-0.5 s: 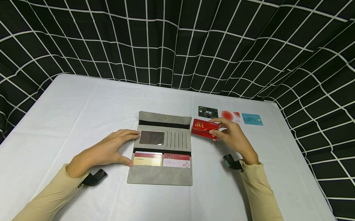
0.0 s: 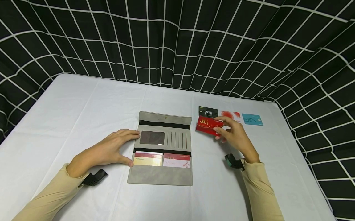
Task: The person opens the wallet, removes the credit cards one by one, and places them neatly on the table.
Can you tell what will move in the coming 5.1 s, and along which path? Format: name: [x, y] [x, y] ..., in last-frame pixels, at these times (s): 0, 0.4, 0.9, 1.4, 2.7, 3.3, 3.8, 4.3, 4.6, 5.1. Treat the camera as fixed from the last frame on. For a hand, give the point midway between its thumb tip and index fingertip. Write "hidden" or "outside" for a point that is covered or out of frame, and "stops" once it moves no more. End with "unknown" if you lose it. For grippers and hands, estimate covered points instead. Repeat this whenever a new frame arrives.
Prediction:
right hand: [217, 124] [220, 122] [220, 124] [219, 126] [219, 127] [219, 129] [215, 129] [207, 132] [202, 135] [193, 144]

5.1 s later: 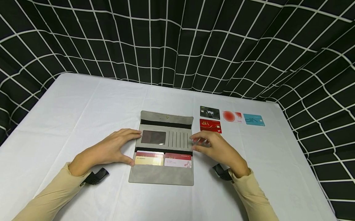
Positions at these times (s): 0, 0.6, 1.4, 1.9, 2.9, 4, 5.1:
pale pink floral VIP card: [178, 163] [178, 163] [178, 163] [178, 163] [178, 162] [179, 159] [180, 150]
right hand: [195, 144] [185, 157] [181, 164] [181, 164] [182, 163] [183, 157] [188, 150]

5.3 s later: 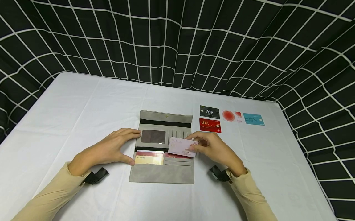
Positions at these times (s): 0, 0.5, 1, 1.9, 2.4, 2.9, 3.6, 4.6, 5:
pale pink floral VIP card: [183, 147] [196, 141] [207, 139] [212, 142] stops
right hand: [192, 146] [205, 139] [215, 136] [219, 138] [220, 138] [221, 137] [220, 137] [204, 142] [195, 149]

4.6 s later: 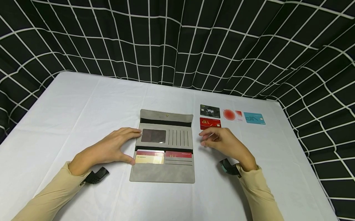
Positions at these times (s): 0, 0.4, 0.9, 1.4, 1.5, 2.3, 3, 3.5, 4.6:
right hand: [204, 141] [195, 148] [187, 154] [185, 156] [185, 156] [185, 153] [185, 151] stops

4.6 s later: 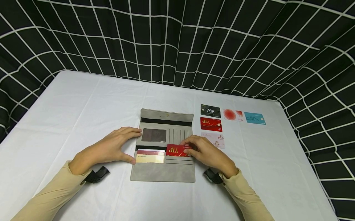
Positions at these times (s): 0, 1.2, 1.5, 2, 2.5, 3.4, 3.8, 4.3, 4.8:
red VIP card: [180, 151] [183, 145] [188, 140] [199, 134] [207, 131] [225, 126] [231, 126] [235, 126] [237, 127]
right hand: [185, 150] [189, 144] [195, 140] [205, 133] [215, 129] [233, 122] [239, 121] [246, 121] [248, 122]

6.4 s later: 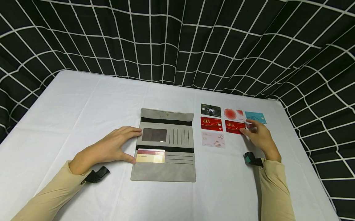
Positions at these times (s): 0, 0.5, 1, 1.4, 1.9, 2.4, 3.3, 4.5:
right hand: [246, 124] [243, 122] [236, 120] [224, 122] [215, 125] [202, 132] [174, 153] [162, 159]

